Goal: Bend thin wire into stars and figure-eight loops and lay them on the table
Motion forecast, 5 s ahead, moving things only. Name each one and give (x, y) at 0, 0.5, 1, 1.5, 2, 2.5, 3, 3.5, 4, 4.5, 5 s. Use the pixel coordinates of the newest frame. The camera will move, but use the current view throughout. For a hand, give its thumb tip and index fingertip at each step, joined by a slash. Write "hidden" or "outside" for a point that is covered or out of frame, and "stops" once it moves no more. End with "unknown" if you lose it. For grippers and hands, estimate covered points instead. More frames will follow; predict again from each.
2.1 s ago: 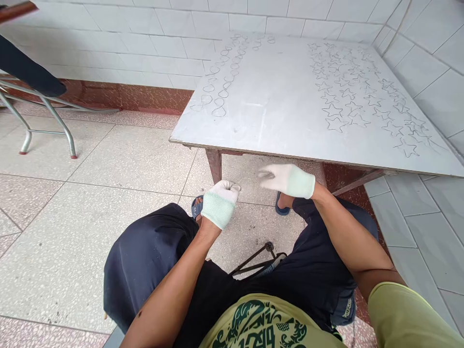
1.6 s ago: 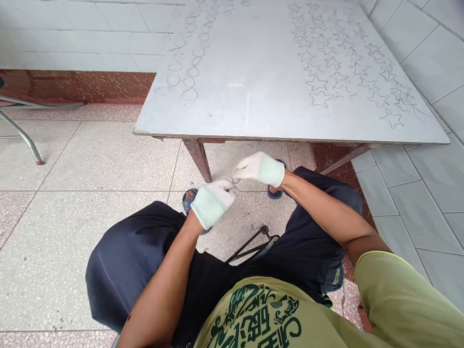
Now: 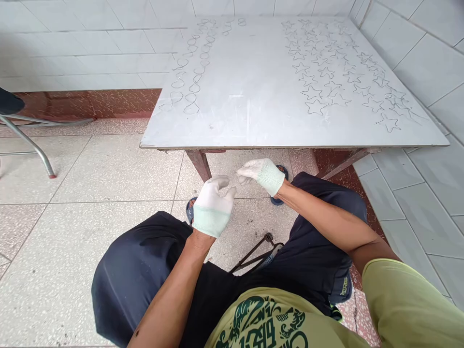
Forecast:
thin metal wire piece: (233, 184) (230, 185) (227, 192) (225, 188) (229, 187) (229, 187) (229, 186) (228, 186) (226, 184) stops
left hand: (231, 186)/(230, 183) (233, 181)/(230, 191) (227, 186)/(223, 194) (227, 190)/(222, 201) (228, 189)/(227, 199) (228, 186)/(226, 197) (227, 186)/(226, 197) (223, 183)/(221, 195) (221, 181)/(219, 194) (222, 182)/(222, 190) (219, 180)/(221, 188)
right hand: (234, 172)/(240, 176) (228, 167)/(233, 175) (229, 189)/(235, 195) (233, 184)/(225, 187) (234, 183)/(235, 188) (230, 187)/(231, 190) (237, 185)/(233, 186) (233, 185)/(230, 188) (233, 184)/(229, 182) (234, 181)/(232, 183) (237, 180)/(232, 179)

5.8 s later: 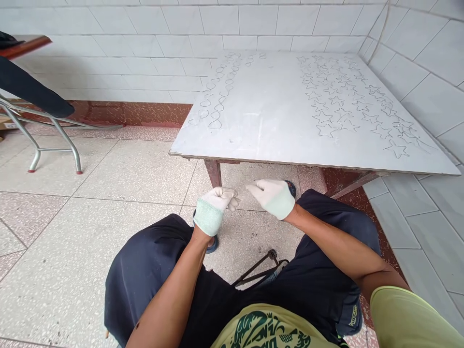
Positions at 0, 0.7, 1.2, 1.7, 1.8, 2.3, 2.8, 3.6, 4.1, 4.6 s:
left hand: (236, 190)/(234, 197) (236, 190)/(237, 195) (237, 190)/(238, 195) (242, 191)/(241, 195) (243, 191)/(240, 196) (242, 192)/(242, 198) (248, 193)/(245, 198) (240, 191)/(238, 192) (248, 198)/(243, 200) (240, 191)/(238, 192)
right hand: (247, 185)/(251, 193) (249, 184)/(248, 190) (243, 188)/(247, 194) (239, 193)/(245, 198) (240, 194)/(244, 198) (247, 184)/(244, 186) (248, 185)/(250, 193) (238, 199)/(248, 207) (242, 197)/(261, 200) (242, 189)/(245, 173)

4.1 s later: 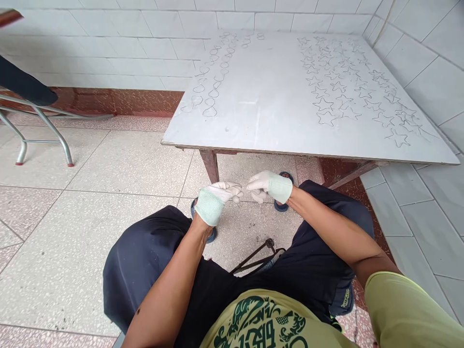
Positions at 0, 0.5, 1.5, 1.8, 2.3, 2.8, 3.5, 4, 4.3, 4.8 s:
thin metal wire piece: (235, 188) (229, 184) (212, 166) (221, 150) (220, 159) (217, 163) (218, 166) (219, 168) (228, 173) (227, 174)
left hand: (244, 189)/(240, 191) (236, 182)/(234, 183) (221, 165)/(218, 161) (231, 158)/(230, 153) (228, 152)/(225, 166) (217, 151)/(218, 164) (218, 156)/(220, 166) (223, 163)/(221, 172) (228, 170)/(221, 180) (226, 164)/(223, 175)
right hand: (238, 188)/(257, 191) (238, 180)/(242, 164) (246, 173)/(247, 180) (240, 171)/(244, 179) (230, 170)/(239, 180) (219, 175)/(227, 180) (226, 177)/(233, 184) (235, 174)/(244, 185) (238, 174)/(247, 185) (236, 179)/(244, 189)

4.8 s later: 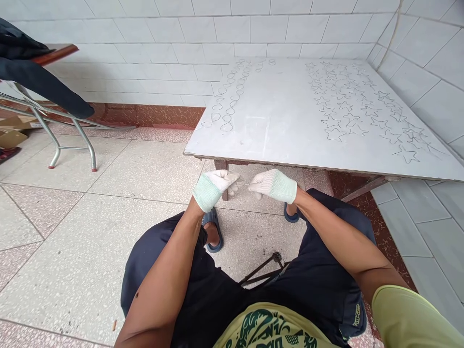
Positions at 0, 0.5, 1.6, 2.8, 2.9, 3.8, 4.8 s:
thin metal wire piece: (241, 183) (241, 177) (246, 177) (247, 182) (245, 182) (234, 176) (242, 181)
left hand: (242, 173)/(238, 184) (237, 171)/(238, 174) unknown
right hand: (249, 188)/(256, 197) (250, 182)/(256, 193) (256, 177)/(255, 185) (247, 178)/(245, 183) (247, 176)/(246, 183) (250, 177)/(246, 179) (247, 175)/(245, 185)

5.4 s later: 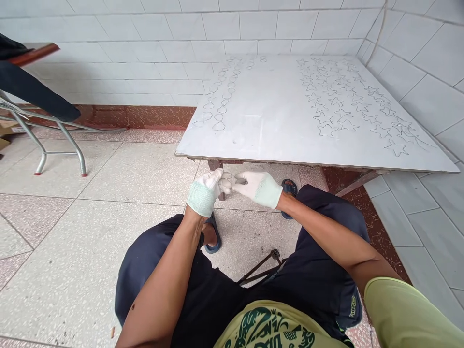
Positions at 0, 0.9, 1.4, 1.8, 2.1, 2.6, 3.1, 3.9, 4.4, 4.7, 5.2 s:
thin metal wire piece: (227, 178) (226, 178) (226, 179) (230, 179) (232, 180) (237, 181) (239, 178) (237, 185) (241, 189) (241, 190) (240, 183)
left hand: (226, 168)/(230, 177) (222, 166)/(229, 173) (237, 181)/(234, 177) unknown
right hand: (232, 185)/(235, 187) (243, 187)/(249, 198) (241, 192)/(246, 202) (242, 190)/(248, 203) (243, 189)/(246, 199) (241, 181)/(236, 185) (245, 176)/(240, 178) (243, 174)/(239, 177) (244, 183)/(243, 188) (243, 186)/(243, 191) (242, 175)/(242, 180)

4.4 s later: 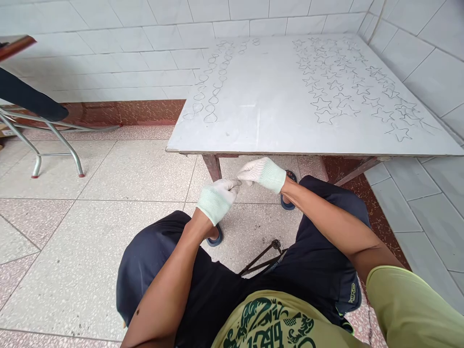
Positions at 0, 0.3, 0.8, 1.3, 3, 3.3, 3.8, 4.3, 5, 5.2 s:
right hand: (239, 177)/(238, 183) (238, 181)/(239, 186) (237, 170)/(238, 174) (238, 171)/(238, 177) (238, 168)/(242, 178) (238, 165)/(242, 177) (240, 165)/(243, 176) (235, 170)/(240, 182) (238, 175)/(242, 184) (236, 181)/(242, 188)

